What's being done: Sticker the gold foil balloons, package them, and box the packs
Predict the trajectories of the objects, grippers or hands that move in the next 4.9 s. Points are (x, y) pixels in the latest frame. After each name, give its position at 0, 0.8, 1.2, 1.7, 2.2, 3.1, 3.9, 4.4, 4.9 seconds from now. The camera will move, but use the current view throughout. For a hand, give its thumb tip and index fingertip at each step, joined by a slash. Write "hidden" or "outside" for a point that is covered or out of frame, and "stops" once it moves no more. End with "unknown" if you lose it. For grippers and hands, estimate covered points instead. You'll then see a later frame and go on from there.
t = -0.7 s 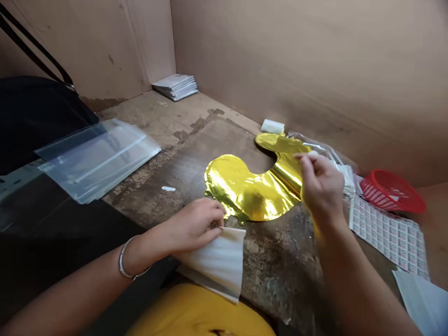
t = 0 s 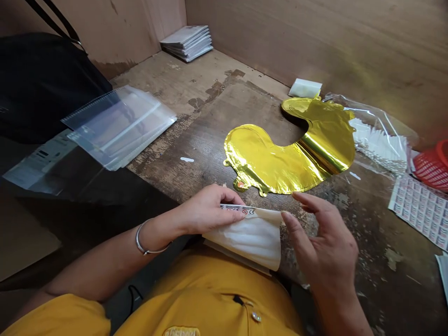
nearly empty white sticker backing sheet: (249, 238) (235, 240) (250, 238) (251, 240) (244, 242) (244, 230) stops
left hand: (249, 216)/(247, 215) (247, 218)/(249, 222) (242, 212)/(240, 215) (248, 222)/(246, 217) (248, 221)/(250, 223) (242, 207)/(243, 209) (235, 201)/(238, 203) stops
right hand: (278, 214)/(281, 199) (259, 221)/(251, 217) (263, 217)/(261, 222) (264, 220)/(263, 226) (260, 217)/(257, 214) (277, 185)/(278, 187) (250, 174)/(250, 178) (249, 175)/(250, 179) (253, 169)/(261, 167)

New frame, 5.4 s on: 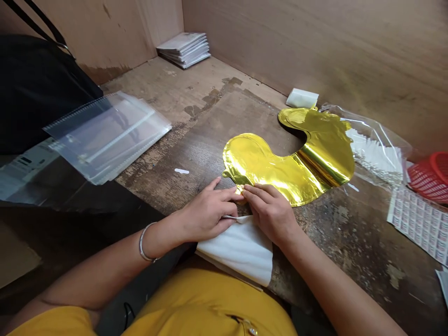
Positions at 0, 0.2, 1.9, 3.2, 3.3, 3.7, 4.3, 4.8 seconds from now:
nearly empty white sticker backing sheet: (239, 249) (242, 250) (246, 251) (256, 260) (250, 261) (243, 262) (243, 262) (239, 259)
gold foil balloon: (283, 175) (283, 175) (281, 163) (328, 140) stops
left hand: (232, 219)/(235, 221) (230, 216)/(235, 218) (239, 216)/(238, 219) (253, 230)/(245, 231) (252, 232)/(247, 231) (253, 232)/(250, 231) (254, 230)/(248, 238) (251, 221)/(236, 238)
right hand: (248, 199)/(238, 193) (240, 205)/(238, 191) (274, 184)/(276, 183) (289, 230)/(287, 222) (271, 233)/(269, 222) (262, 230)/(258, 228) (260, 235)/(254, 233) (258, 242)/(250, 240)

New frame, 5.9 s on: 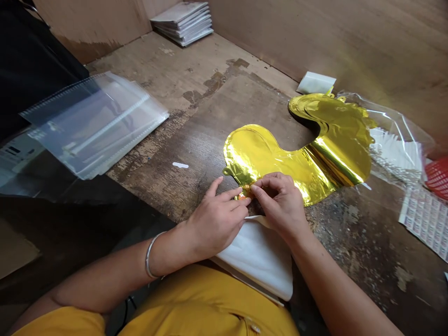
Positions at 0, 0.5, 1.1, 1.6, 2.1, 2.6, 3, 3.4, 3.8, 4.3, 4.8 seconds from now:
nearly empty white sticker backing sheet: (258, 257) (256, 257) (256, 257) (259, 261) (261, 262) (261, 263) (260, 263) (260, 256) (261, 261) (267, 266) (255, 285)
gold foil balloon: (293, 169) (293, 169) (293, 169) (293, 169) (295, 171) (298, 168) (304, 166) (325, 145) (341, 127) stops
left hand: (245, 217)/(248, 215) (245, 216)/(250, 213) (244, 217)/(245, 216) (239, 218)/(241, 218) (245, 219)/(246, 218) (247, 218)/(246, 217) (252, 218)/(251, 217) (248, 218)/(248, 220) (250, 219)/(251, 219) (262, 234)/(253, 231) (260, 243)/(257, 251)
right hand: (254, 185)/(253, 189) (251, 185)/(252, 189) (264, 189)/(253, 181) (250, 191)/(243, 194) (255, 183)/(254, 189) (255, 174)/(266, 186) (264, 191)/(258, 187) unknown

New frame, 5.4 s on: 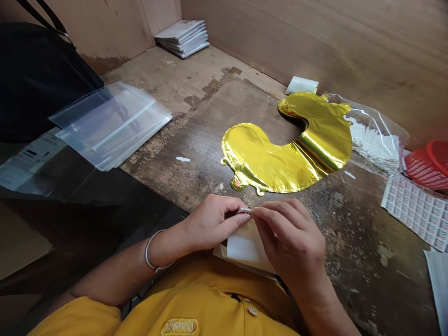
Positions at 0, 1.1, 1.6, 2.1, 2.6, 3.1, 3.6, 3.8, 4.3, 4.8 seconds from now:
nearly empty white sticker backing sheet: (245, 245) (256, 239) (255, 236) (255, 236) (255, 237) (255, 236) (254, 236) (254, 238) (255, 241) (255, 237)
gold foil balloon: (283, 168) (283, 168) (283, 168) (283, 168) (283, 168) (283, 168) (283, 168) (283, 168) (283, 168) (285, 154)
left hand: (249, 217)/(250, 223) (229, 207)/(238, 209) (231, 206)/(241, 206) (233, 205)/(240, 207) (232, 205)/(241, 207) (232, 206)/(241, 207) (234, 205)/(241, 207) (231, 204)/(240, 206) (226, 209)/(236, 210) (228, 203)/(235, 204)
right hand: (258, 216)/(252, 216) (257, 173)/(257, 177) (250, 174)/(250, 179) (248, 175)/(248, 180) (249, 175)/(249, 179) (248, 174)/(248, 179) (249, 170)/(259, 169) (260, 172)/(254, 170) (243, 180)/(239, 182) (248, 166)/(258, 174)

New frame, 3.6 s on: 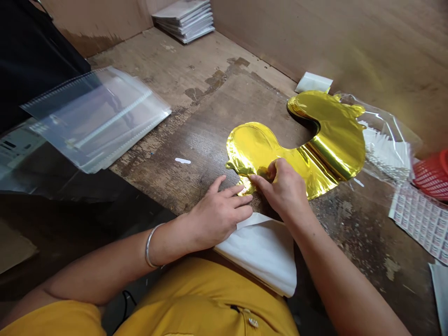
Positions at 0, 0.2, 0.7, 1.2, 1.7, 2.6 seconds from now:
gold foil balloon: (293, 162) (293, 162) (293, 162) (298, 161) (303, 159) (304, 135)
left hand: (239, 214)/(246, 216) (235, 213)/(245, 214) (230, 219)/(241, 220) (232, 212)/(239, 213) (235, 207)/(247, 207) (238, 199)/(249, 204)
right hand: (255, 174)/(266, 173) (268, 178)/(261, 176) (249, 187)/(244, 187) (256, 171)/(265, 180) (257, 166)/(269, 177) (321, 137)/(326, 143)

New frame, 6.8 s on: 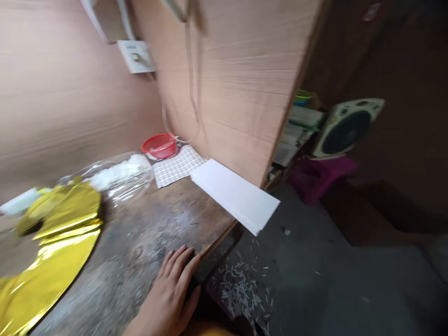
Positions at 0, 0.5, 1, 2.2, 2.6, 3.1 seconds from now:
full sheet of printed stickers: (176, 166) (176, 166) (176, 166) (175, 165) (173, 166) (56, 271)
left hand: (193, 284)/(201, 257) (134, 286)/(144, 286) (104, 314)/(118, 304) (98, 320)/(111, 311) (98, 320)/(110, 311) (63, 330)/(66, 301)

